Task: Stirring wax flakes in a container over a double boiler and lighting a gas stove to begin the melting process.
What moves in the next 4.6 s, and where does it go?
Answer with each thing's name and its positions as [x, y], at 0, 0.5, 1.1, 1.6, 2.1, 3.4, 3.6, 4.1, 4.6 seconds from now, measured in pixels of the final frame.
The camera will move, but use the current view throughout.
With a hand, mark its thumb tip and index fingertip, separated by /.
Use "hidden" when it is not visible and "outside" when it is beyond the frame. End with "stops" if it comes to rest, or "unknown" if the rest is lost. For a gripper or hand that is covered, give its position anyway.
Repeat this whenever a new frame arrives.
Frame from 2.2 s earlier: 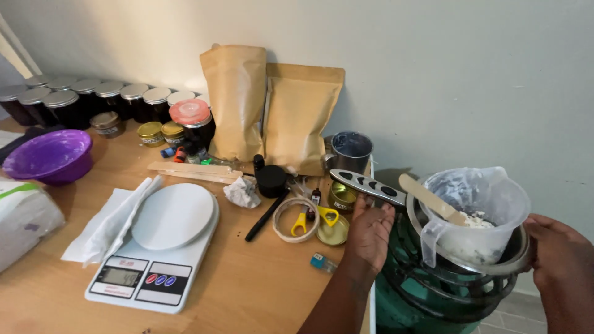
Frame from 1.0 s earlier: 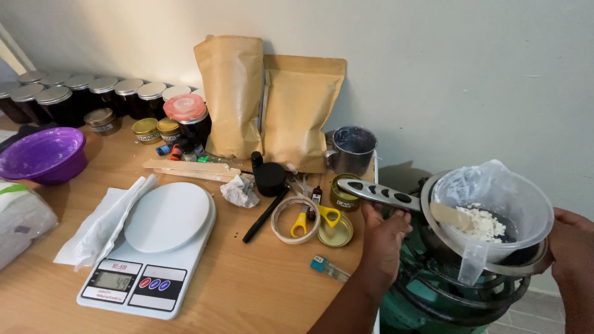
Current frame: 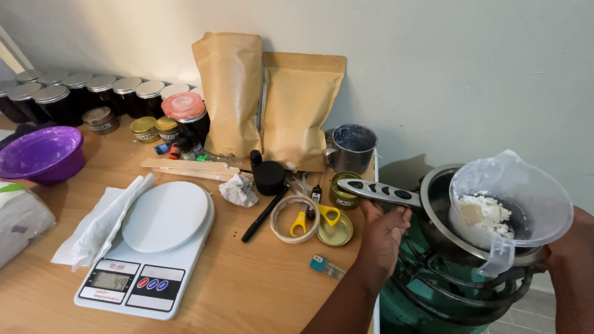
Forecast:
steel saucepan with black and silver handle: [455, 246] [454, 245] [459, 252] [481, 259] stops
clear plastic jug of wax flakes: [507, 204] [502, 207] [503, 211] [503, 211] [503, 211] [495, 183] [501, 189] [487, 202] [489, 204]
wooden stirring stick: [470, 213] [470, 218] [452, 207] [452, 207] [452, 207] [452, 207] [440, 198] [537, 200] [541, 208]
left hand: [403, 223]/[383, 193] [398, 217]/[380, 193] [390, 211]/[372, 194] [338, 197]/[339, 200] [331, 200]/[337, 205] [466, 255]/[454, 244] [449, 250]/[446, 230] [458, 231]/[446, 229] [451, 233]/[447, 239]
right hand: [537, 206]/[540, 202] [537, 223]/[536, 223] outside/[591, 192] [437, 186]/[426, 184] [377, 202]/[370, 193] [428, 197]/[438, 177] [414, 208]/[420, 180] [561, 175]/[548, 177] [524, 196]/[517, 197]

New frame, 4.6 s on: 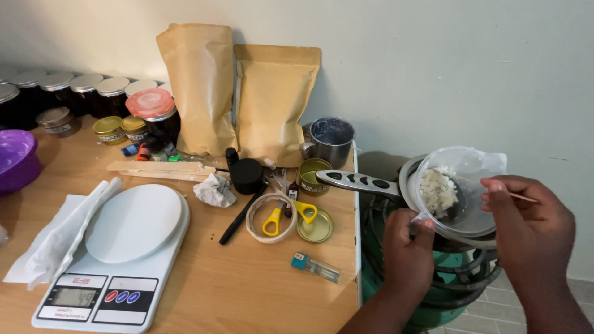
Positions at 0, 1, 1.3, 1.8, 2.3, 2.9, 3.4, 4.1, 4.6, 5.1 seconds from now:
clear plastic jug of wax flakes: [459, 191] [469, 192] [468, 190] [473, 197] [473, 199] [481, 203] [475, 201] [484, 206] [494, 207] [478, 202]
wooden stirring stick: [509, 193] [478, 204] [460, 203] [515, 195] [483, 217] [498, 203] [478, 224] [527, 211] [532, 206] [507, 202]
left hand: [427, 221]/[422, 227] [424, 220]/[420, 234] [425, 219]/[422, 231] [424, 220]/[421, 231] [427, 219]/[422, 235] [430, 221]/[422, 239] [428, 221]/[422, 238] [432, 218]/[427, 234] [443, 220]/[436, 203] [440, 222]/[425, 197]
right hand: [493, 181]/[487, 182] [484, 212]/[475, 202] [457, 214]/[458, 208] [512, 183]/[519, 190] [477, 201]/[472, 197] [504, 194]/[491, 190] [479, 211]/[462, 209] [529, 189]/[514, 193] [551, 188]/[532, 192] [509, 183]/[513, 195]

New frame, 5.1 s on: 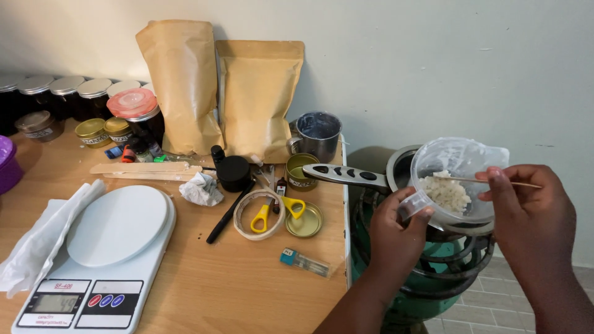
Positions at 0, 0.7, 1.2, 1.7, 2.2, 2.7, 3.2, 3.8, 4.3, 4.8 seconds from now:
wooden stirring stick: [484, 180] [503, 196] [477, 194] [478, 184] [493, 185] [469, 188] [470, 184] [482, 187] [479, 189] [475, 197]
right hand: [493, 167]/[498, 179] [513, 164]/[516, 180] [486, 181]/[499, 188] [486, 180]/[500, 181] [505, 168]/[514, 174] [479, 174]/[477, 180] [492, 173]/[486, 174] [506, 169]/[496, 179] [508, 168]/[497, 168] [492, 176]/[485, 182]

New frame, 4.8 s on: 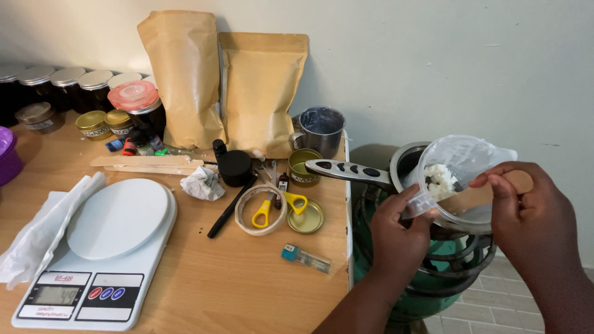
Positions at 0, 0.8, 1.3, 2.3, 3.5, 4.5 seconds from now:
wooden stirring stick: [481, 195] [467, 188] [513, 183] [488, 175] [490, 177] [504, 192]
right hand: [498, 174]/[491, 180] [495, 185]/[474, 183] [555, 164]/[554, 165] [503, 167]/[521, 173] [505, 174]/[523, 179] [526, 167]/[532, 169]

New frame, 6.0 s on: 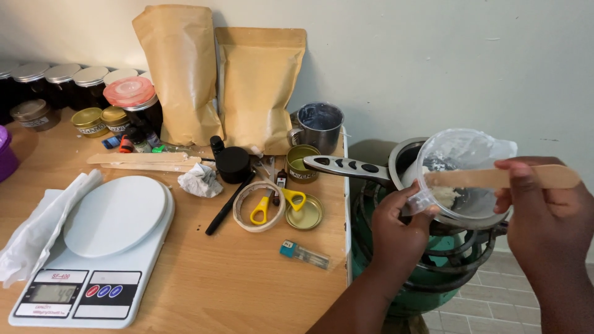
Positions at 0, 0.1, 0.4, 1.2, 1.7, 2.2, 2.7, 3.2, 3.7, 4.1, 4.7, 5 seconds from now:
clear plastic jug of wax flakes: [463, 174] [463, 174] [461, 172] [463, 174] [453, 167] [456, 167] [459, 172] stops
wooden stirring stick: [499, 178] [490, 184] [469, 188] [481, 186] [474, 186] [476, 188] [501, 175] [485, 172] [481, 182] [492, 171] [509, 184] [481, 180]
right hand: [517, 160]/[496, 167] [502, 166]/[485, 173] [473, 177]/[466, 180] [486, 173]/[476, 179] [479, 184]/[461, 186] [478, 190]/[465, 189] [521, 161]/[520, 167] [497, 162]/[503, 171] [490, 164]/[502, 179] [507, 161]/[514, 171] [537, 158]/[518, 183] [487, 166]/[500, 176]

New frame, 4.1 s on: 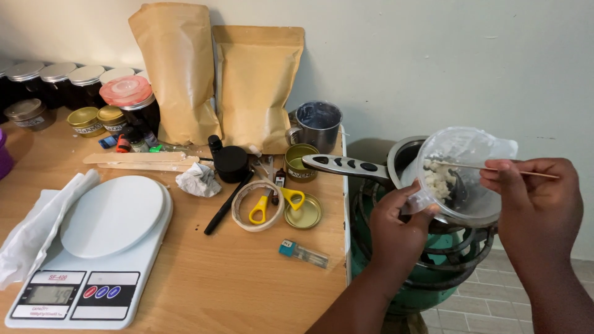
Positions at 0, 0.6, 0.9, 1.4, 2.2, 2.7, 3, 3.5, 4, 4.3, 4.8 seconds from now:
clear plastic jug of wax flakes: [463, 173] [461, 172] [462, 170] [450, 166] [451, 166] stops
wooden stirring stick: [492, 169] [508, 181] [480, 178] [490, 177] [487, 177] [512, 168] [497, 170] [494, 174] [480, 177] [476, 176] [479, 182]
left hand: [436, 208]/[421, 183] [435, 205]/[420, 181] [434, 204]/[420, 182] [417, 186]/[405, 181] [419, 185]/[405, 164] [417, 187]/[406, 165] [418, 187]/[407, 166] [417, 187]/[406, 166] [416, 187]/[407, 167] [418, 189]/[410, 168] [420, 190]/[410, 167]
right hand: [506, 158]/[514, 169] [537, 155]/[518, 181] [487, 164]/[500, 174] [501, 167]/[511, 173] [503, 158]/[497, 170] [528, 163]/[517, 166] [507, 165]/[507, 170] [502, 169]/[501, 174] [491, 174]/[490, 175] [482, 173]/[488, 176] [496, 166]/[488, 169]

